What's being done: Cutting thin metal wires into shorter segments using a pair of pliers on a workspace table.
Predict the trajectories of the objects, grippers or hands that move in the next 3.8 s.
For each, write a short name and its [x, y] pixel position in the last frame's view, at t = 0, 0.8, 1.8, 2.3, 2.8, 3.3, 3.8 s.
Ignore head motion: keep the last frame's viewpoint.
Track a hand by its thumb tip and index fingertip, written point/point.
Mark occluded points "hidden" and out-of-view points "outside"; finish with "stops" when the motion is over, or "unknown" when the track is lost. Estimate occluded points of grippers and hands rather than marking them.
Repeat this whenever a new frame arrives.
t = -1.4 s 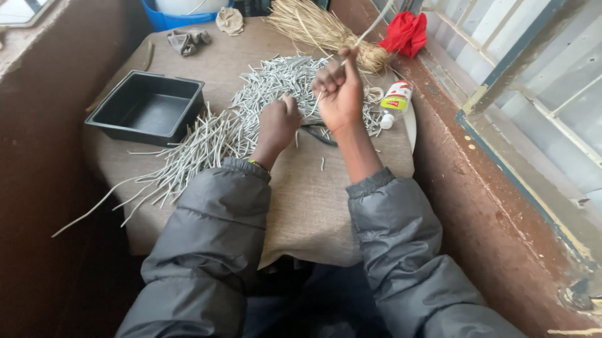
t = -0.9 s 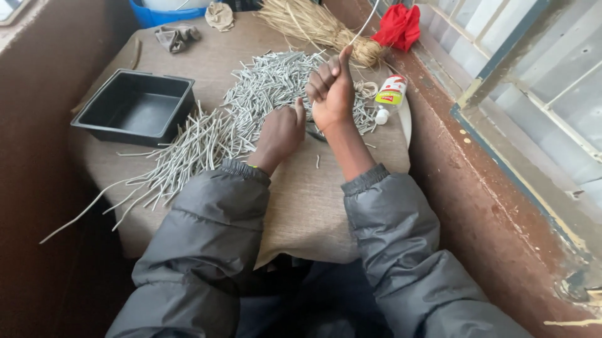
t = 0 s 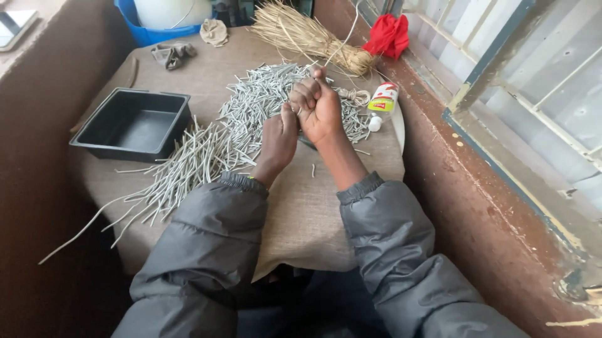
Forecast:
long thin gray metal wire: [335, 54] [327, 63] [284, 65] [282, 72] [279, 68] [285, 65] [277, 64]
left hand: [287, 104]/[298, 134] [285, 100]/[290, 116] [286, 110]/[284, 134] [289, 129]/[284, 138] [304, 126]/[301, 143] [286, 105]/[292, 146] [292, 112]/[297, 141]
right hand: [320, 69]/[319, 71] [307, 72]/[303, 85] [278, 80]/[270, 90] [254, 99]/[250, 98] [271, 88]/[263, 88] [287, 72]/[275, 88] [282, 75]/[276, 98]

